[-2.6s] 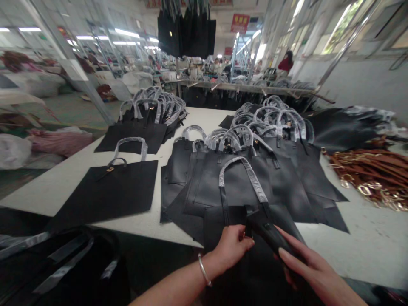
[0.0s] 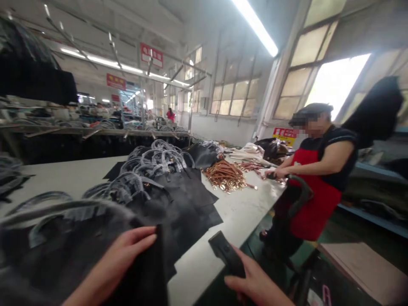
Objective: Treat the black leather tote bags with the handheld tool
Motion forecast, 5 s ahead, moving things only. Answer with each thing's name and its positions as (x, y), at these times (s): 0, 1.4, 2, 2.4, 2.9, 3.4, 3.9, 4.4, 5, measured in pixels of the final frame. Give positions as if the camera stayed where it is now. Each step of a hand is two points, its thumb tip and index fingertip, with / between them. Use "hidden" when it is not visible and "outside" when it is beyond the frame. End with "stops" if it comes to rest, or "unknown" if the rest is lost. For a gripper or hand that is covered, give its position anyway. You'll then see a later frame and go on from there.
black handheld tool with hose: (229, 259) (203, 249) (183, 276) (178, 274) (196, 250) (207, 243) (199, 235) outside outside
black leather tote bag with wrapped handle: hidden outside outside outside outside (170, 301) outside outside outside
right hand: (230, 283)/(223, 246) (191, 254)/(196, 240) (181, 295)/(181, 274) (176, 295)/(176, 270) (188, 263)/(194, 245) (201, 247)/(204, 243) (193, 238)/(197, 232) outside/(163, 298) outside

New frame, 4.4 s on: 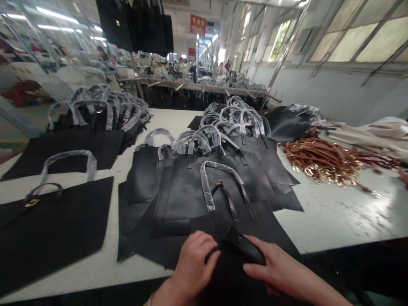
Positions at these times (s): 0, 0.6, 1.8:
black handheld tool with hose: (245, 248) (218, 241) outside
black leather tote bag with wrapped handle: (239, 255) (239, 256) (212, 248)
left hand: (214, 244)/(217, 243) (215, 262)/(217, 263) (185, 204)/(172, 196)
right hand: (249, 266)/(240, 239) (217, 257)/(213, 228) outside/(333, 287)

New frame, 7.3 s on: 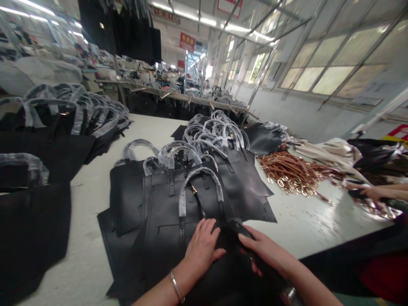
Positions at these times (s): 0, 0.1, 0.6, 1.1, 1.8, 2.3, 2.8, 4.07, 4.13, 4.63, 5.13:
black handheld tool with hose: (247, 240) (246, 238) (256, 221) (261, 235) (255, 236) (220, 241) (215, 234) (173, 236) (167, 242) (164, 239) (188, 226)
black leather tote bag with wrapped handle: (204, 268) (203, 268) (204, 265) (205, 262) (205, 268) (200, 274) (198, 280) (192, 272) (194, 269) (194, 265) (192, 265)
left hand: (223, 249)/(221, 231) (222, 249)/(219, 231) (223, 252)/(222, 225) (227, 253)/(233, 234) (215, 256)/(216, 252) (196, 262)/(200, 250) (196, 263)/(199, 250) (185, 270)/(186, 271) (185, 270)/(186, 271) (186, 268)/(187, 269) (176, 264)/(184, 259)
right hand: (238, 234)/(234, 228) (236, 230)/(233, 225) (246, 213)/(245, 206) (254, 221)/(249, 223) (250, 231)/(248, 220) (215, 238)/(214, 226) (211, 230)/(212, 216) (164, 239)/(166, 225) (161, 243)/(162, 230) (153, 242)/(155, 231) (183, 228)/(185, 213)

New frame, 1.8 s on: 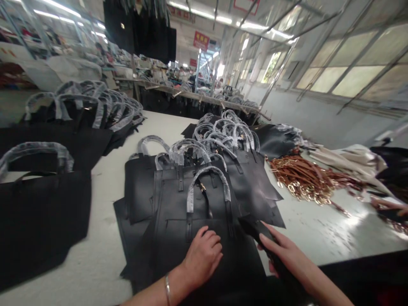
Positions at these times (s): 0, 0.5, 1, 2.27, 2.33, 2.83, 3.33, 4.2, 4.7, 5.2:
black handheld tool with hose: (263, 238) (227, 239) (222, 231) (183, 229) (177, 234) (174, 231) (196, 221) (231, 233) (218, 239) (218, 253)
black leather tote bag with wrapped handle: (210, 263) (206, 269) (204, 274) (198, 266) (200, 263) (200, 259) (199, 259) (200, 243) (206, 279) (205, 283)
left hand: (221, 253)/(222, 249) (202, 256)/(206, 245) (202, 258)/(205, 245) (191, 263)/(192, 264) (192, 263)/(192, 264) (192, 261)/(193, 262) (184, 256)/(191, 252) (197, 198)/(196, 199) (200, 228)/(200, 234) unknown
right hand: (258, 232)/(256, 221) (222, 235)/(221, 224) (219, 228)/(220, 214) (174, 231)/(175, 218) (171, 234)/(172, 222) (164, 232)/(165, 223) (192, 222)/(194, 208) (230, 244)/(229, 222) (221, 256)/(219, 228) (221, 259)/(218, 231)

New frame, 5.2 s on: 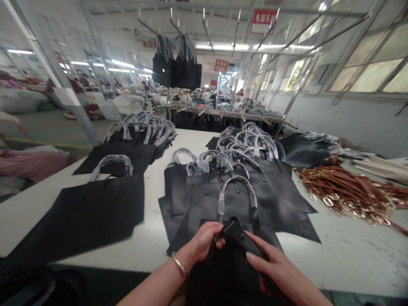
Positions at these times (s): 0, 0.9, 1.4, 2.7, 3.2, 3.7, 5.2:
black handheld tool with hose: (244, 243) (256, 248) (245, 255) (226, 243) (225, 242) (224, 242) (224, 227)
black leather tote bag with wrapped handle: (233, 267) (232, 275) (231, 276) hidden hidden hidden (233, 265)
right hand: (246, 246)/(243, 228) (256, 258)/(256, 237) (247, 269)/(246, 245) (222, 271)/(223, 233) unknown

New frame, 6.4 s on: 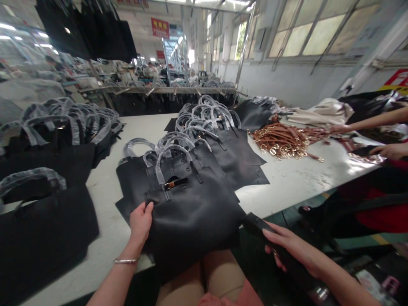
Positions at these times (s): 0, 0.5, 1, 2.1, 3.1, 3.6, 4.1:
black handheld tool with hose: (269, 238) (274, 219) (268, 219) (228, 219) (203, 214) (200, 210) (193, 216)
black leather tote bag with wrapped handle: (194, 219) (189, 217) (142, 236) (195, 241) (193, 242) (191, 246) (188, 248)
left hand: (153, 203)/(154, 206) (146, 197)/(148, 199) (187, 158)/(188, 162) (205, 223)/(199, 205) (182, 236)/(182, 229) (182, 237)/(182, 230) (157, 241)/(156, 228)
right hand: (262, 227)/(256, 222) (269, 211)/(267, 208) (267, 217)/(266, 210) (223, 216)/(222, 210) (197, 210)/(198, 208) (192, 206)/(195, 210) (188, 214)/(190, 209)

